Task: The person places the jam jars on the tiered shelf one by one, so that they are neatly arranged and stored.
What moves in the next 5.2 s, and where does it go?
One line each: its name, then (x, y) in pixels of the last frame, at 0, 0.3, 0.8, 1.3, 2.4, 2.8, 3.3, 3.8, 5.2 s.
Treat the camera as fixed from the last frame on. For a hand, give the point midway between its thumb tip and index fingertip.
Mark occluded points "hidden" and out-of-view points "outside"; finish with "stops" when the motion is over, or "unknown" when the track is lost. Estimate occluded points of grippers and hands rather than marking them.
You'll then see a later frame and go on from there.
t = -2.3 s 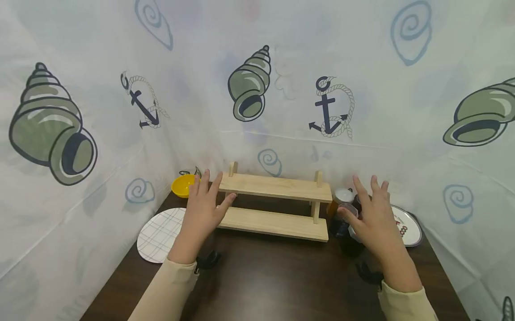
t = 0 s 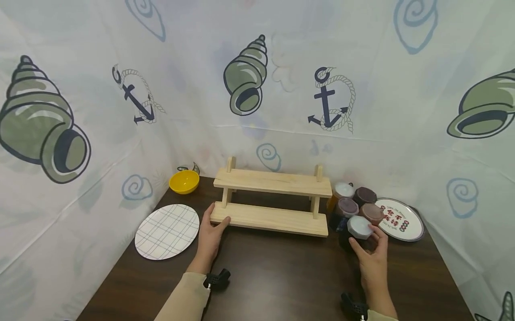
dark jam jar with white lid: (356, 233) (355, 233) (352, 234) (352, 235) (355, 232) (331, 215) (290, 185) (268, 177) (245, 166)
right hand: (353, 231) (353, 231) (349, 233) (349, 235) (351, 230) (326, 211) (283, 183) (262, 174) (243, 167)

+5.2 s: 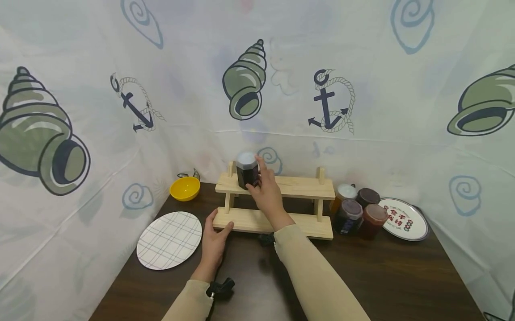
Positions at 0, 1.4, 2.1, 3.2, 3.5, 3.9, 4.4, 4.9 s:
right hand: (245, 172) (243, 174) (282, 180) (391, 204) (379, 211) (366, 217) (362, 219) (362, 220)

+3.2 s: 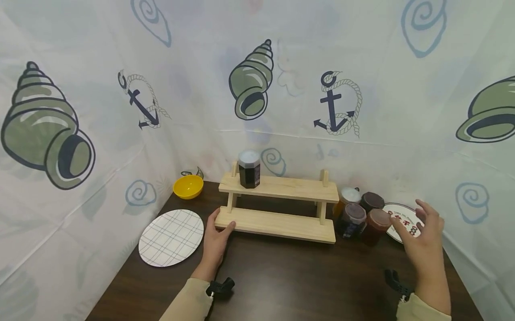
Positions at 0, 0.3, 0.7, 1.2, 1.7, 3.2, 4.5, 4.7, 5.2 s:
red jam jar: (375, 226) (375, 226) (375, 226) (377, 226) (377, 227) (388, 223) (303, 221) (298, 218) (288, 194)
right hand: (396, 208) (383, 215) (370, 222) (366, 223) (366, 224) (379, 219) (295, 225) (289, 220) (278, 194)

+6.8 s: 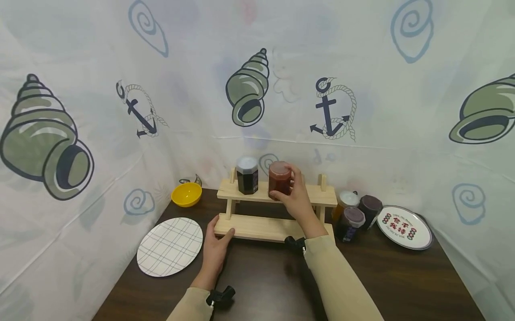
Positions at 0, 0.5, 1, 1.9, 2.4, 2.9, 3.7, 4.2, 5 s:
right hand: (272, 178) (273, 178) (272, 178) (288, 183) (322, 189) (372, 199) (367, 212) (351, 215) (344, 221)

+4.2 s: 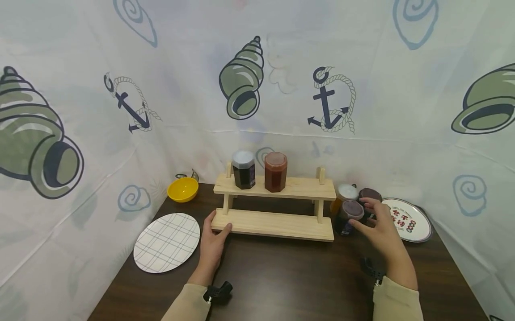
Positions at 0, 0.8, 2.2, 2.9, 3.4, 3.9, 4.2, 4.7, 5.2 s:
dark jam jar with purple lid: (349, 218) (350, 217) (352, 221) (367, 212) (355, 203) (330, 196) (323, 190) (314, 183) (310, 178)
right hand: (349, 210) (342, 215) (344, 213) (360, 206) (352, 199) (327, 194) (319, 188) (311, 181) (305, 177)

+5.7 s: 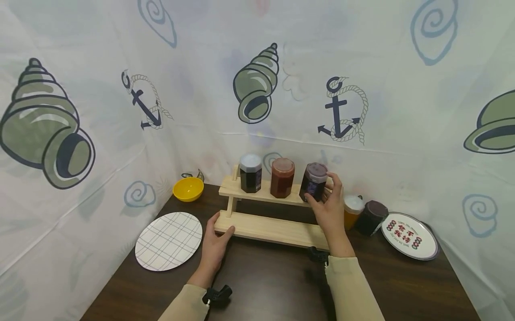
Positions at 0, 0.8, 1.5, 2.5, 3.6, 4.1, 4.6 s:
right hand: (309, 184) (309, 181) (309, 184) (380, 193) (365, 211) (362, 215) (362, 218)

